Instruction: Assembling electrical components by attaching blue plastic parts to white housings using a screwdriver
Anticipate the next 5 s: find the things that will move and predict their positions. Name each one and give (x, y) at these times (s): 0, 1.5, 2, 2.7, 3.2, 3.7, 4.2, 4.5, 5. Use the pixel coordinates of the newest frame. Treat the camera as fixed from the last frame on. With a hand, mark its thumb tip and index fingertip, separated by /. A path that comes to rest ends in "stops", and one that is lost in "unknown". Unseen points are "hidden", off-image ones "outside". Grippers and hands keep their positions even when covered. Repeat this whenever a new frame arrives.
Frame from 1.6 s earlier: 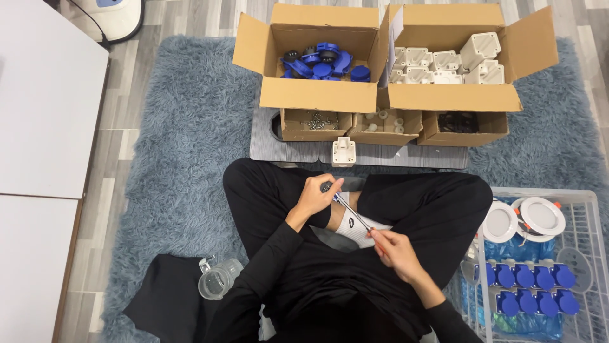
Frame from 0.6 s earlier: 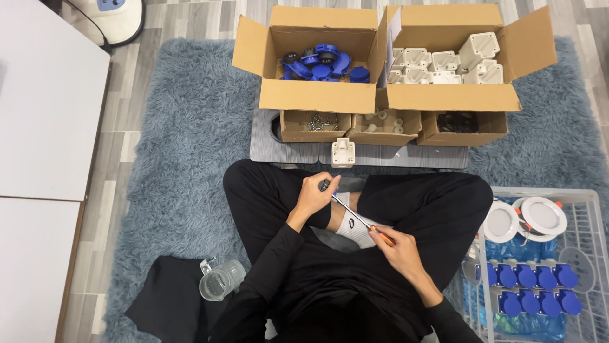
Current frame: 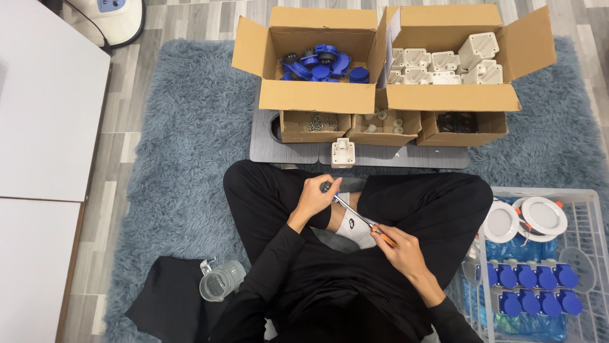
orange-handled screwdriver: (368, 224) (364, 229) (367, 230) (362, 227) (358, 230) (359, 227) (362, 227) (360, 231) (358, 231)
right hand: (374, 236)/(376, 226) (373, 236)/(362, 242) (374, 239)/(369, 237) (368, 238)/(367, 233) (366, 235)/(359, 242) (361, 237)/(363, 232) (368, 239)/(368, 233) (369, 236)/(359, 247) (365, 238)/(359, 246)

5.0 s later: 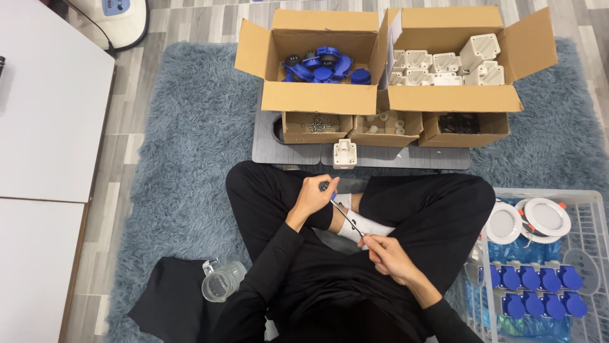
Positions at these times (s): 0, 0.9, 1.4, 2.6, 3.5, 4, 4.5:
orange-handled screwdriver: (360, 232) (378, 241) (366, 248) (356, 247) stops
blue flip-lid socket with black back: (326, 188) (320, 179) (333, 185) (353, 206) stops
left hand: (338, 181)/(335, 190) (335, 176)/(331, 177) (348, 195)/(344, 176) (350, 188)/(362, 202) (353, 189)/(367, 201) (347, 189)/(362, 212) (349, 186)/(363, 205)
right hand: (367, 239)/(360, 247) (386, 251)/(382, 243) (374, 251)/(373, 245) (359, 214)/(360, 198) (347, 222)/(360, 195) (375, 208)/(366, 197) (349, 226)/(362, 197)

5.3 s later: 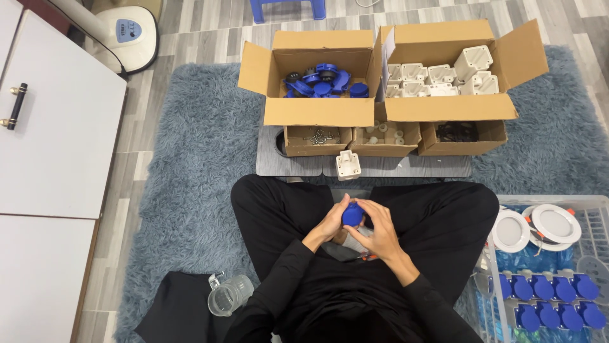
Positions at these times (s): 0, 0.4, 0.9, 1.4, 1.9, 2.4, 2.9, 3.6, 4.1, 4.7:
blue flip-lid socket with black back: (352, 214) (358, 207) (343, 195) (342, 162) (341, 126) (340, 87) stops
white square plastic housing: (347, 166) (347, 166) (347, 166) (347, 166) (347, 166) (350, 166) (350, 176) stops
left hand: (351, 193)/(365, 203) (362, 212)/(366, 197) (350, 189)/(353, 185) unknown
right hand: (344, 225)/(357, 200) (355, 218)/(368, 193) (375, 205)/(378, 188) (377, 192)/(380, 177) (385, 164)/(388, 153) (359, 163)/(357, 161) (348, 165)/(344, 162) stops

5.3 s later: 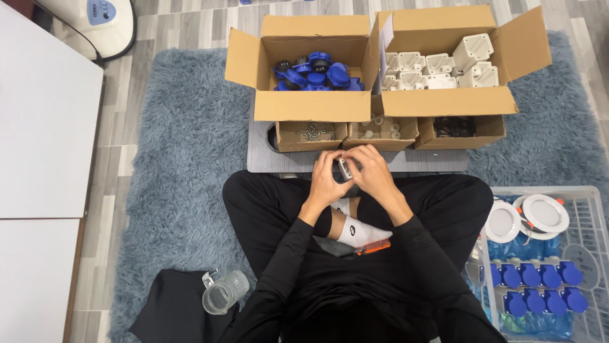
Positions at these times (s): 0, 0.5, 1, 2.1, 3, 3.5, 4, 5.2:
left hand: (356, 177)/(344, 151) (354, 180)/(341, 154) (378, 330)/(389, 330) (387, 332)/(393, 331) (351, 181)/(338, 153) (358, 177)/(345, 147) (358, 176)/(346, 148) (357, 172)/(346, 149)

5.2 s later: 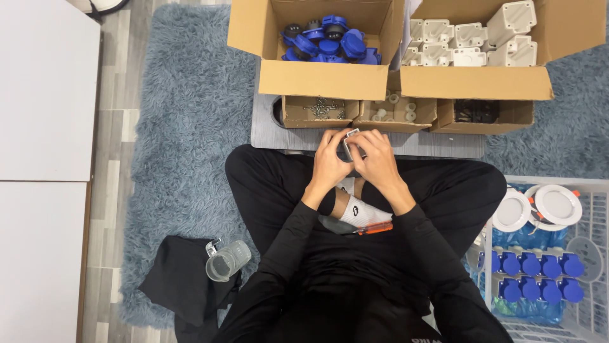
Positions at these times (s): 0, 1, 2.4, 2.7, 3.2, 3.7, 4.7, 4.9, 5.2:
right hand: (351, 142)/(347, 142) (351, 142)/(346, 141) (368, 139)/(368, 137) (375, 143)/(376, 137) (362, 145)/(361, 142) (358, 141)/(356, 138) (354, 143)/(351, 140) stops

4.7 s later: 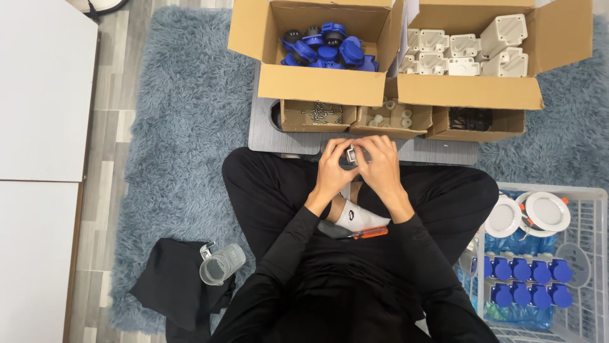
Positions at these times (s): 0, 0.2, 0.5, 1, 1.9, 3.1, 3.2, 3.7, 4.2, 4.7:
right hand: (357, 147)/(354, 144) (357, 146)/(354, 145) (357, 146)/(354, 145) (358, 147)/(354, 146) (359, 147)/(355, 145) (359, 146)/(355, 144) (358, 147)/(355, 145) (358, 148)/(354, 147) (359, 147)/(355, 146) (378, 142)/(376, 136)

